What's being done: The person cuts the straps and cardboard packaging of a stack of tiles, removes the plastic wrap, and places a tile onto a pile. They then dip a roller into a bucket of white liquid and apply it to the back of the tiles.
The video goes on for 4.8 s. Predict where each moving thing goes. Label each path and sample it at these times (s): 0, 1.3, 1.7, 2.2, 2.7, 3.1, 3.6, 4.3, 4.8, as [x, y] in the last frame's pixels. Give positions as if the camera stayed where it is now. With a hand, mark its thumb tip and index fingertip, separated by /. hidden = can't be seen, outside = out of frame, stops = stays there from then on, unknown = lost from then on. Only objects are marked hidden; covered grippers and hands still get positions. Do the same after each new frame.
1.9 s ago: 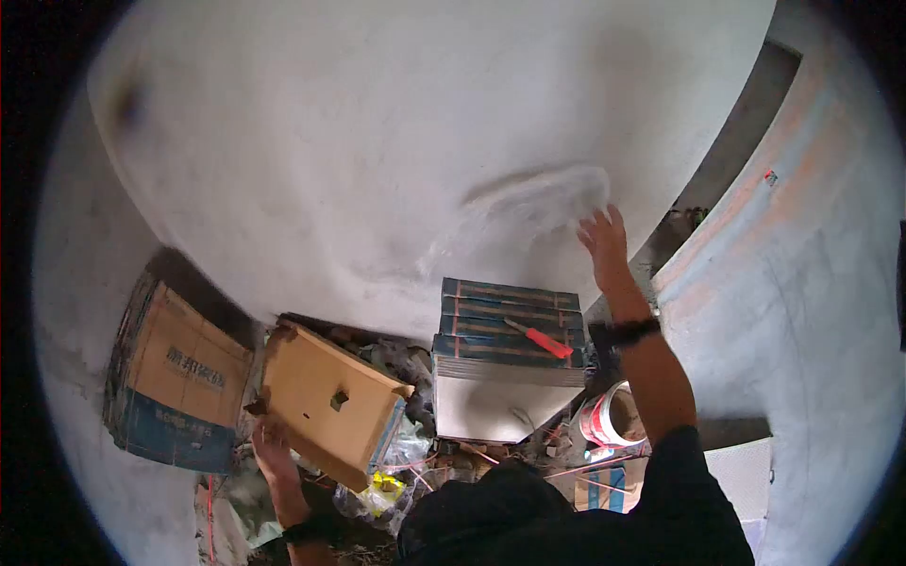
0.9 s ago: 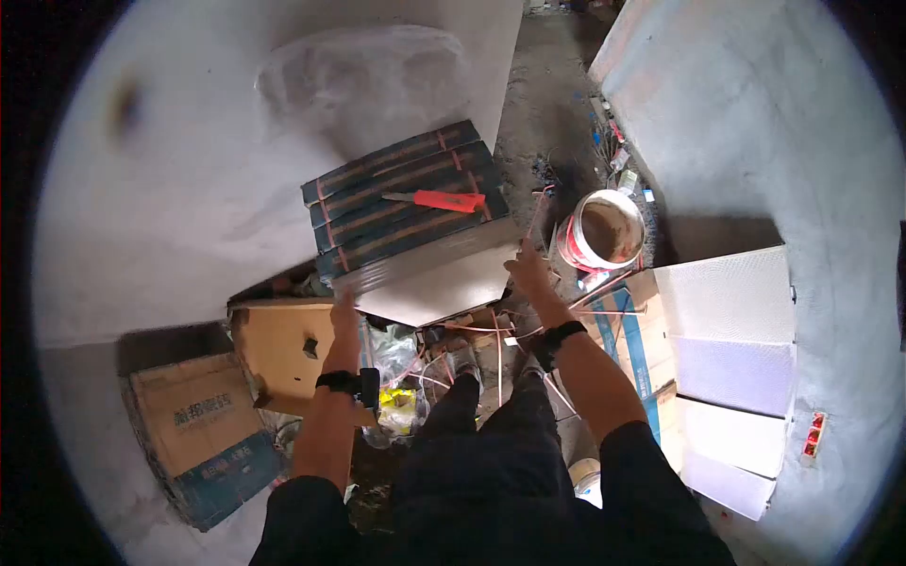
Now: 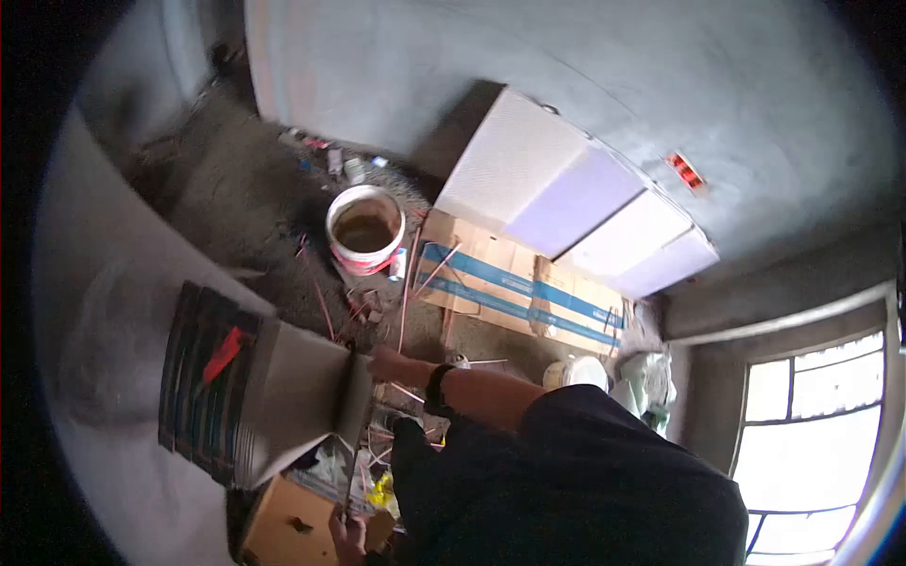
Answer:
large pale ceramic tile: [354, 424] [612, 284] [605, 234] [593, 215] [589, 214] [588, 211] [585, 212] [585, 211] [587, 204]
left hand: [341, 510]/[334, 499] [590, 255]/[590, 258] [591, 199]/[592, 202] [583, 180]/[584, 183] [577, 176]/[578, 179] [581, 170]/[584, 173] [578, 169]/[582, 171] [589, 158]/[591, 167] [595, 152]/[589, 160]
right hand: [367, 369]/[368, 369] [676, 303]/[670, 300] [665, 252]/[660, 251] [652, 228]/[647, 227] [647, 219]/[643, 218] [645, 217]/[641, 217] [644, 214]/[641, 213] [645, 211]/[641, 211] [646, 194]/[642, 206]

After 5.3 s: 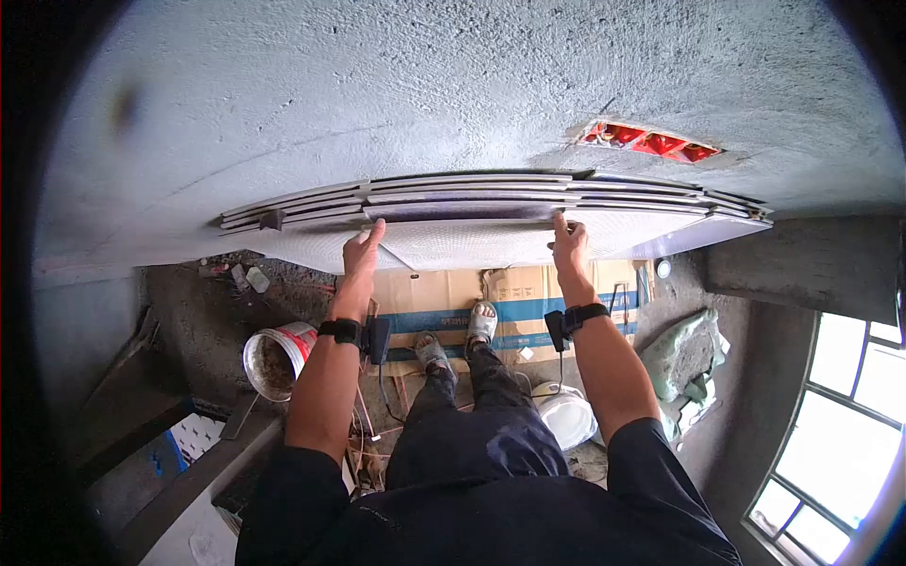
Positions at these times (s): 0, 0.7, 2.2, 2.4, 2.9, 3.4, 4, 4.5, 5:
large pale ceramic tile: [296, 515] [296, 515] [296, 515] [296, 515] [296, 515] [295, 522] [315, 533] [325, 532] [340, 526]
left hand: [382, 219]/[380, 231] [384, 217]/[375, 244] [348, 541]/[347, 542] [331, 554]/[322, 553] [289, 545]/[271, 545] [288, 546]/[271, 547] [311, 552]/[293, 553] [322, 564]/[310, 565] outside
right hand: [556, 215]/[565, 226] [554, 210]/[567, 220] [555, 465]/[563, 463] [579, 482]/[580, 475] [459, 561]/[462, 557] [416, 551]/[419, 544] [279, 527]/[272, 517] [295, 547]/[290, 536] [317, 542]/[315, 540]

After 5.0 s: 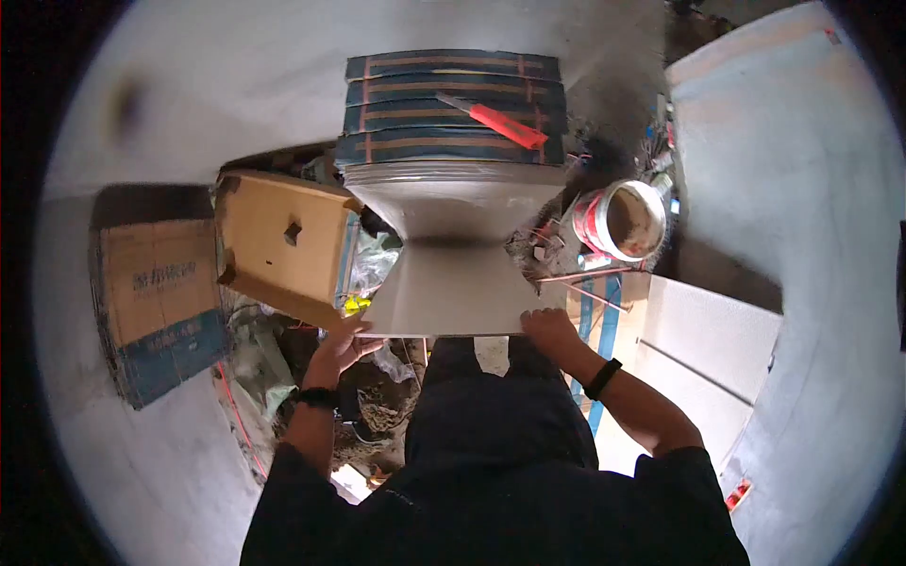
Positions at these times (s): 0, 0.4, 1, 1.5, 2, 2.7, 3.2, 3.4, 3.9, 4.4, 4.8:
large pale ceramic tile: [453, 293] [467, 319] [592, 450] [625, 489] [641, 506] [633, 523] stops
left hand: [367, 319]/[376, 311] [380, 359]/[391, 349] [609, 475]/[603, 468] [672, 490]/[665, 489] [693, 501]/[686, 504] [665, 531]/[663, 529] [662, 529]/[660, 530] stops
right hand: [532, 328]/[531, 322] [567, 376]/[568, 374] [623, 528]/[623, 531] [629, 558]/[629, 559] [643, 565]/[642, 565] [637, 563]/[637, 563] [637, 559]/[637, 558] stops

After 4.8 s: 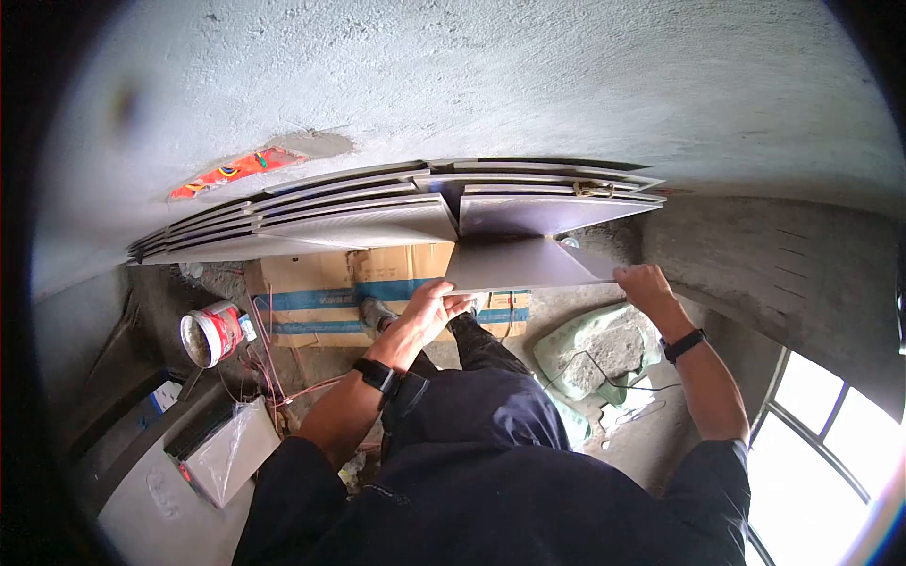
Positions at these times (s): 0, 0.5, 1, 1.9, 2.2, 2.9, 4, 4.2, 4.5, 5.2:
large pale ceramic tile: [524, 266] [540, 244] [536, 226] [536, 221] [537, 223] [535, 218] [530, 218] [527, 218] [528, 218] [535, 217]
left hand: [450, 281]/[460, 281] [455, 247]/[458, 252] [455, 220]/[454, 235] [451, 210]/[452, 226] [453, 212]/[448, 224] [451, 201]/[446, 227] [454, 203]/[447, 224] [452, 205]/[444, 226] [452, 204]/[442, 229] [442, 227]/[429, 242]
right hand: [628, 281]/[625, 280] [631, 259]/[630, 240] [636, 245]/[642, 218] [637, 231]/[640, 212] [637, 234]/[641, 215] [635, 232]/[642, 209] stops

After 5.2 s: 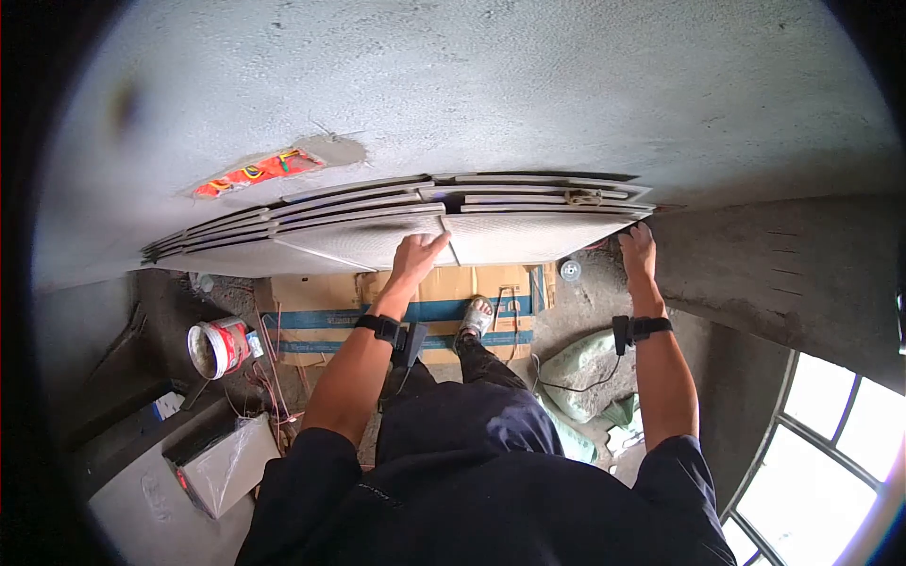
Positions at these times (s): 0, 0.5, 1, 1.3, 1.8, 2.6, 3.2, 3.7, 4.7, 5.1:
paint roller with orange handle: hidden hidden hidden hidden hidden [387, 465] [410, 451] [411, 456] [418, 430] [419, 424]
left hand: [444, 236]/[433, 252] [303, 393]/[300, 398] [272, 437]/[270, 439] [255, 449]/[255, 450] [224, 428]/[226, 426] [275, 448]/[275, 428] [291, 438]/[290, 429] [279, 443]/[279, 436] [386, 423]/[387, 409] [395, 437]/[397, 427]
right hand: [624, 234]/[630, 222] [579, 360]/[583, 358] [444, 401]/[460, 401] [350, 413]/[363, 410] [311, 425]/[321, 426] [387, 482]/[393, 483] [399, 453]/[402, 452] [400, 463]/[401, 465] [420, 440]/[424, 438] [418, 434]/[423, 430]

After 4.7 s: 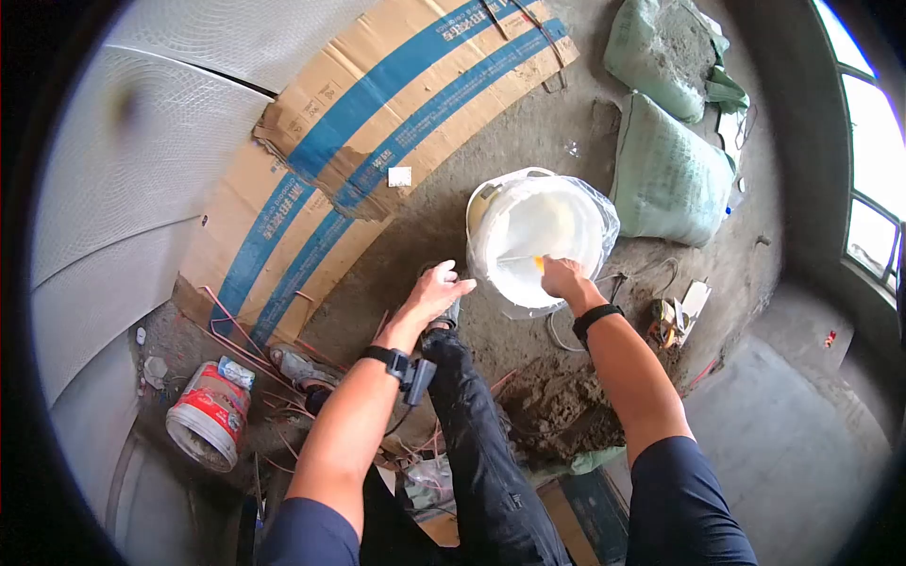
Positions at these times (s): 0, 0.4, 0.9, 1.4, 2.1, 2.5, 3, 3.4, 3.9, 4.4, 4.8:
white plastic-lined bucket: [542, 241] [542, 241] [539, 236] [440, 253] [292, 271] stops
paint roller with orange handle: [529, 260] [520, 251] [525, 254] [427, 268] [287, 305] [299, 291] [275, 313] [299, 333] [317, 323] [327, 324] [325, 327]
left hand: [470, 288]/[449, 266] [505, 305]/[490, 287] [499, 291]/[492, 280] [408, 321]/[406, 311] [291, 331]/[291, 319] [284, 357]/[285, 340] [243, 466]/[240, 448] [275, 507]/[261, 487] [287, 488]/[283, 478] stops
right hand: [549, 273]/[549, 266] [535, 267]/[534, 256] [541, 270]/[542, 259] [446, 287]/[449, 274] [299, 321]/[302, 306] [307, 302]/[308, 288] [284, 330]/[289, 314] [324, 370]/[339, 355] [337, 364]/[352, 354] [344, 366]/[359, 357] [344, 368]/[358, 360]

